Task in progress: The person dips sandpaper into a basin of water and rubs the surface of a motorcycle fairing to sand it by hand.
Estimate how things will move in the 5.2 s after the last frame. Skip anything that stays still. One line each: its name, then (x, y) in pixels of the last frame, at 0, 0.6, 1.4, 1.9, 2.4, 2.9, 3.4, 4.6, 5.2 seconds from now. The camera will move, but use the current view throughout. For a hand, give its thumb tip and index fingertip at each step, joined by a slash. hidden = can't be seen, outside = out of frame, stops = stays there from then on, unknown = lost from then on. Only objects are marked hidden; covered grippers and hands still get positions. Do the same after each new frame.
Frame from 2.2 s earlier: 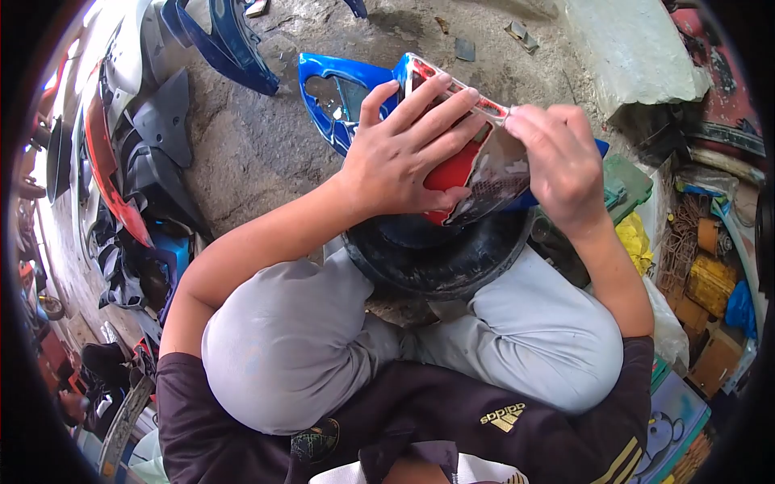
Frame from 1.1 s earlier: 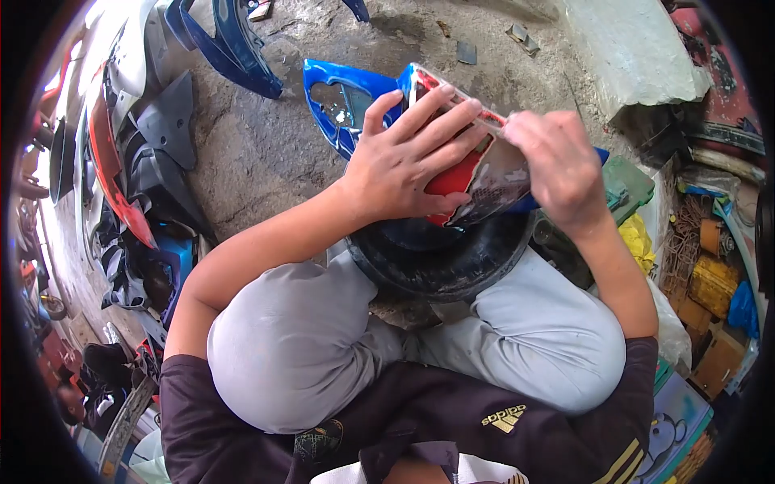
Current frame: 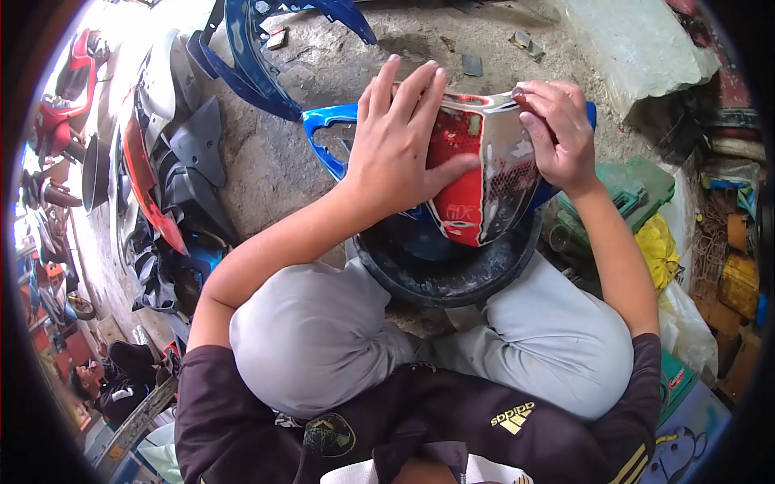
blue, red and silver motorcycle fairing: (472, 165) (478, 151) (469, 170) (468, 160) (469, 154) (477, 203) (476, 218) (475, 240) (476, 217)
reddish-brown piece of sandpaper: (521, 94) (515, 72) (537, 105) (542, 106) (550, 100) (520, 119) hidden hidden hidden
left hand: (466, 165)/(445, 72) (456, 208)/(451, 85) (457, 204)/(449, 82) (454, 189)/(457, 98) (465, 173)/(463, 82) (466, 270)/(451, 135) (456, 294)/(460, 155) (448, 323)/(463, 186) (444, 286)/(464, 182)
right hand: (524, 110)/(523, 98) (521, 84)/(514, 69) (547, 117)/(534, 98) (552, 117)/(541, 95) (549, 110)/(542, 93) (532, 129)/(516, 116) (515, 194)/(490, 177) (508, 248)/(492, 236) (518, 246)/(503, 234)

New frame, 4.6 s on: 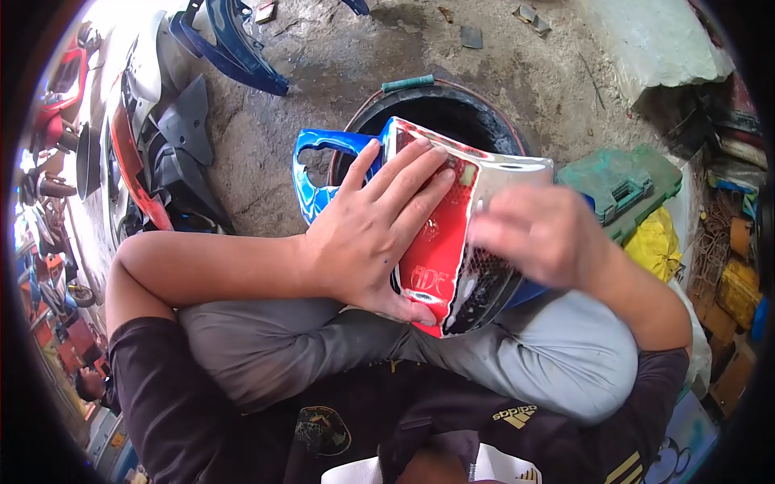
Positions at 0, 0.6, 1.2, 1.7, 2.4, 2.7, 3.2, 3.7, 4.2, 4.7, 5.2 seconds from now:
blue, red and silver motorcycle fairing: (458, 232) (463, 203) (470, 185) (478, 211) (446, 200) (467, 181) (469, 213) (468, 214) (462, 198) (459, 197) (465, 204)
reddish-brown piece of sandpaper: hidden hidden hidden (541, 115) (510, 94) (531, 97) (536, 125) hidden hidden hidden (495, 181)
left hand: (426, 322)/(446, 170) (425, 278)/(450, 164) (412, 242)/(409, 135) (394, 289)/(403, 156) (362, 242)/(373, 136) (448, 242)/(432, 133) (483, 275)/(461, 211) (480, 249)/(448, 178) (445, 213)/(442, 153) (444, 209)/(439, 151) (446, 206)/(441, 148)
right hand: (496, 244)/(477, 230) (508, 240)/(491, 226) (541, 150)/(525, 132) (553, 115)/(536, 102) (518, 99)/(505, 82) (540, 102)/(528, 86) (545, 136)/(533, 117) (531, 165)/(519, 146) (514, 204)/(492, 183) (509, 201)/(482, 185) (498, 193)/(491, 173)

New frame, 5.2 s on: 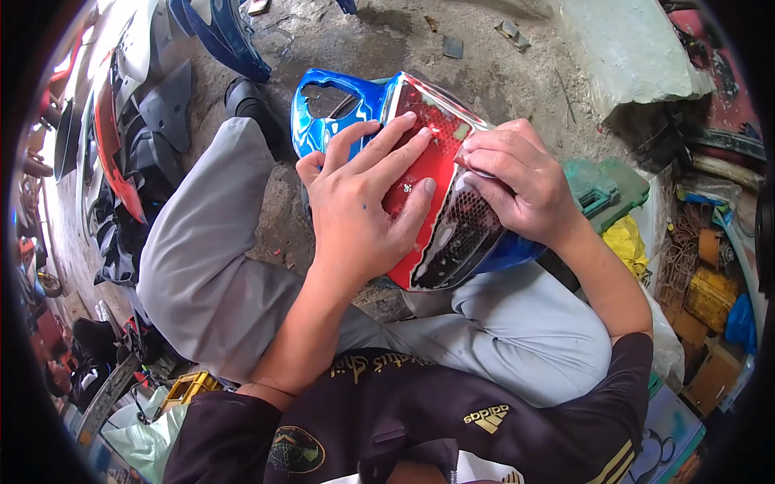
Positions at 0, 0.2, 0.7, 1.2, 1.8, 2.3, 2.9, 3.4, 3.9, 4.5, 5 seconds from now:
blue, red and silver motorcycle fairing: (441, 186) (440, 185) (437, 187) (439, 184) (438, 184) (437, 183) (439, 186) (443, 185) (453, 193) (432, 194) (415, 192)
reddish-brown piece of sandpaper: (470, 166) (468, 154) hidden hidden hidden hidden hidden (494, 146) (527, 137) (493, 123) hidden
left hand: (423, 188)/(422, 133) (422, 186)/(421, 131) (421, 190)/(421, 139) (418, 191)/(420, 139) (420, 192)/(423, 139) (423, 190)/(424, 138) (423, 191)/(425, 139) (424, 182)/(421, 139) (433, 203)/(410, 157) (402, 180)/(385, 139) (385, 168)/(408, 141)
right hand: (472, 178)/(467, 157) (473, 171)/(470, 152) (486, 166)/(470, 146) (490, 175)/(473, 160) (474, 224)/(456, 206) (479, 207)/(459, 193) (495, 168)/(480, 146) (502, 156)/(497, 144) (517, 134)/(514, 126) (479, 125)/(477, 111) (464, 176)/(443, 166)

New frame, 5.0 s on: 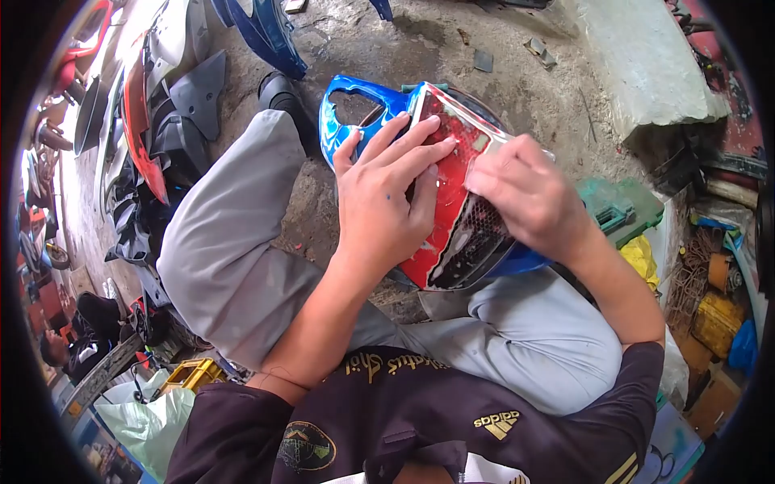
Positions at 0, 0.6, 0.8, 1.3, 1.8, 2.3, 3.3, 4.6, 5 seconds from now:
left hand: (426, 166)/(449, 143) (448, 174)/(448, 143) stops
right hand: (498, 180)/(481, 168) (500, 184)/(487, 170) (504, 169)/(492, 154) (508, 162)/(493, 147) (502, 180)/(487, 162) (502, 183)/(488, 168) (504, 188)/(487, 175) (506, 205)/(488, 197) (488, 241)/(470, 227)

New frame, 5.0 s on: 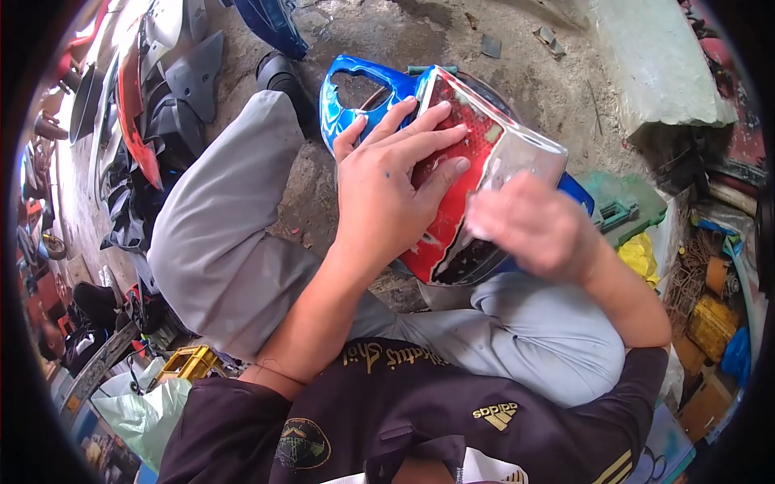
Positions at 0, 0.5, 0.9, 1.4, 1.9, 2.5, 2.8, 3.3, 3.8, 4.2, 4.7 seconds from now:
reddish-brown piece of sandpaper: hidden (464, 220) (474, 204) (488, 185) (501, 165) hidden hidden hidden (513, 145) hidden hidden
right hand: (498, 234)/(481, 219) (492, 233)/(473, 217) (519, 188)/(503, 169) (520, 178)/(498, 160) (521, 173)/(504, 160) (500, 213)/(481, 205) (486, 237)/(468, 233) (503, 199)/(483, 191) (529, 150)/(511, 133) (498, 213)/(477, 200) (503, 202)/(485, 189)

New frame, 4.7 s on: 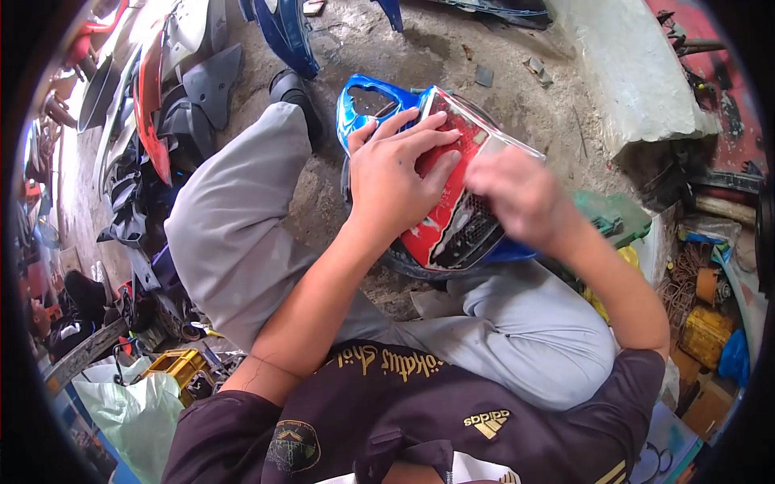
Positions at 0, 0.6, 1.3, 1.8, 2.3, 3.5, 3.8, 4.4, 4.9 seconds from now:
blue, red and silver motorcycle fairing: (454, 184) (462, 192) (461, 186) (459, 182) (465, 188) (459, 191) (460, 189) (461, 202) (458, 207)
reddish-brown piece of sandpaper: hidden hidden hidden hidden hidden (512, 151) (526, 152) (520, 164) (510, 160)
left hand: (453, 156)/(450, 136) (450, 177)/(453, 136) (427, 208)/(458, 136) (427, 201)/(459, 129) (425, 204)/(463, 109) (459, 186)/(466, 119) (468, 176)/(464, 116) (470, 188)/(462, 132) (461, 186)/(455, 140)
right hand: (489, 193)/(474, 180) (523, 179)/(512, 164) (522, 148)/(512, 131) (509, 174)/(495, 147) (501, 173)/(502, 139) (504, 147)/(513, 138) (519, 150)/(536, 131) (509, 156)/(514, 156) (500, 163)/(504, 164)

